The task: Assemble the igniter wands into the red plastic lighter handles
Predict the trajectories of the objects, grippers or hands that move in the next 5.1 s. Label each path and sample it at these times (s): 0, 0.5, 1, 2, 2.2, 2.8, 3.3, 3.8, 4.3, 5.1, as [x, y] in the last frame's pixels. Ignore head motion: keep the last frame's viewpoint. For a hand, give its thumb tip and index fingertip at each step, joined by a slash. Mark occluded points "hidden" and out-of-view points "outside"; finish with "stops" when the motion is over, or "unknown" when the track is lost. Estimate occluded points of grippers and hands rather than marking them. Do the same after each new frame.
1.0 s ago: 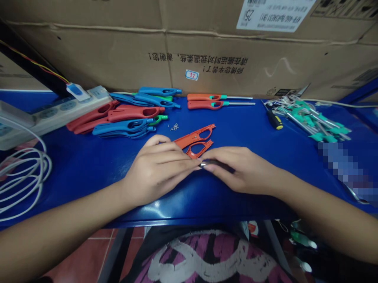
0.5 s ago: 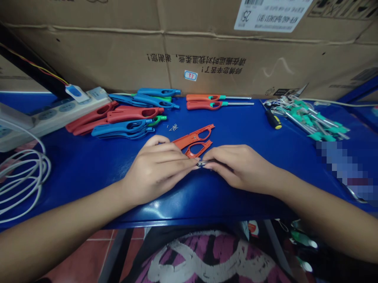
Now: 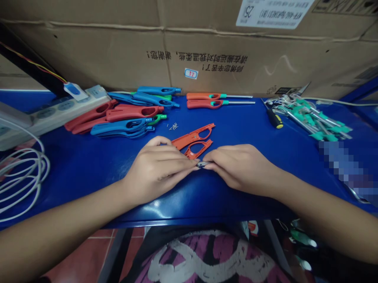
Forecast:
metal igniter wand with green tip and wires: [208, 164] [216, 167] [235, 137] [231, 157] [231, 157] [229, 157] [232, 162] [234, 162] [233, 163] [246, 163]
left hand: [194, 169]/[200, 168] [201, 177]/[203, 160] [189, 138]/[193, 144] [197, 156]/[198, 154] [196, 158]/[198, 153] [196, 160]/[198, 161] [198, 158]/[199, 163] [199, 157]/[197, 168] [198, 157]/[195, 166] [187, 166]/[194, 150]
right hand: [208, 167]/[206, 164] [203, 172]/[212, 168] [226, 141]/[234, 142] [204, 162]/[205, 164] [204, 161]/[204, 163] [204, 162]/[205, 167] [204, 163]/[206, 166] [203, 163]/[207, 166] [204, 166]/[209, 162] [215, 149]/[213, 150]

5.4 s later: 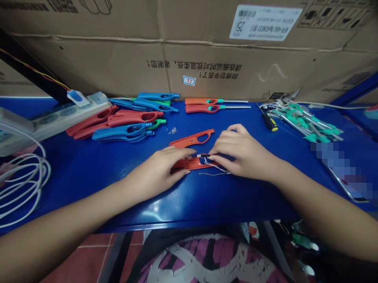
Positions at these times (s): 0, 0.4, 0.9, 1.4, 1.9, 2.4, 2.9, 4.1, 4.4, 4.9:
metal igniter wand with green tip and wires: [242, 168] [239, 170] [237, 171] [237, 171] [240, 167] [240, 160] [240, 161] [237, 159] [232, 161] [237, 156]
left hand: [188, 169]/[197, 154] [192, 171]/[201, 158] [193, 173]/[201, 160] [195, 176]/[202, 168] [193, 168]/[197, 165] [192, 169]/[198, 166] [193, 170]/[200, 165] [192, 168]/[205, 162] [191, 171]/[205, 166] [192, 170]/[202, 167]
right hand: [212, 157]/[212, 159] [206, 162]/[212, 164] [207, 160]/[212, 165] [205, 161]/[211, 164] [237, 169]/[239, 173] [235, 161]/[235, 164] [234, 161]/[237, 166] [223, 161]/[211, 162] [217, 168]/[211, 168] [209, 167]/[214, 165]

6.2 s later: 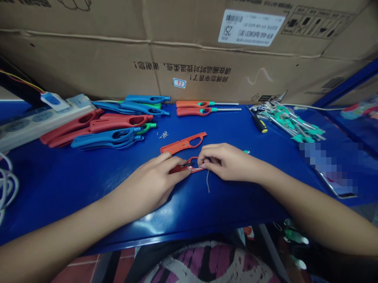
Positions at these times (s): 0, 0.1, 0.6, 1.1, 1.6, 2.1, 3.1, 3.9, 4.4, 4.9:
left hand: [179, 177]/[194, 172] [180, 177]/[194, 173] [183, 176]/[194, 172] [181, 175]/[192, 174] [180, 177]/[194, 173] [177, 181]/[191, 176] [174, 184]/[191, 173] [171, 178]/[194, 168] [177, 174]/[193, 166] [180, 174]/[190, 164]
right hand: [204, 164]/[201, 168] [203, 165]/[199, 168] [202, 167]/[195, 169] [202, 168]/[196, 170] [204, 171]/[197, 172] [203, 174]/[197, 176] [209, 164]/[204, 165] [227, 130]/[220, 128] [264, 119]/[261, 115] [263, 119]/[262, 112]

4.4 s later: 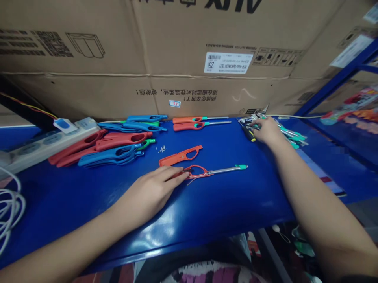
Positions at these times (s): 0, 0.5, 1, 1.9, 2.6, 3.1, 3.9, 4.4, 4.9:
right hand: [252, 129]/[250, 126] [251, 129]/[250, 124] [262, 129]/[264, 120] [266, 130]/[265, 124] [267, 130]/[267, 126] [267, 122]/[268, 119] [262, 119]/[265, 118] [265, 118]/[265, 118] [262, 118]/[262, 119]

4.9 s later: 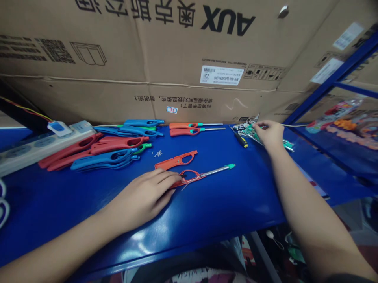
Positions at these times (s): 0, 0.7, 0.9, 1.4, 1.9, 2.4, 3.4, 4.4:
red lighter handle half-shell: [180, 179] [180, 180] [180, 180] [179, 181] [178, 180] [176, 182] [175, 186] [174, 187]
small green plastic trigger: hidden hidden hidden [231, 123] [208, 157] [207, 158] [185, 181] [185, 182]
right hand: [253, 126]/[254, 127] [247, 133]/[247, 127] [246, 132]/[246, 129] [232, 128]/[232, 126] [211, 161]/[212, 158] [210, 162]/[214, 162] [196, 181]/[195, 183] [194, 184]/[194, 186]

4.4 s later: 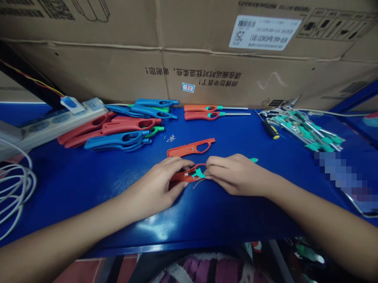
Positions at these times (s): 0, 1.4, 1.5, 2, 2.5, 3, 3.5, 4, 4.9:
red lighter handle half-shell: [187, 177] [190, 175] [192, 175] [196, 170] [197, 170] [194, 170] stops
small green plastic trigger: [199, 173] [199, 174] [201, 173] [204, 167] stops
left hand: [187, 181]/[196, 168] [193, 177]/[198, 175] [194, 179]/[198, 171] [190, 181]/[199, 167] [185, 180]/[200, 167] [184, 181]/[205, 172] [182, 181]/[205, 173] [182, 179]/[199, 171] [188, 177]/[198, 163]
right hand: [210, 177]/[209, 177] [204, 180]/[195, 167] [206, 179]/[197, 165] [213, 168]/[205, 158] [214, 177]/[210, 176] [215, 169]/[215, 171] [215, 178]/[213, 179] [257, 126]/[247, 119] [260, 117]/[265, 116]

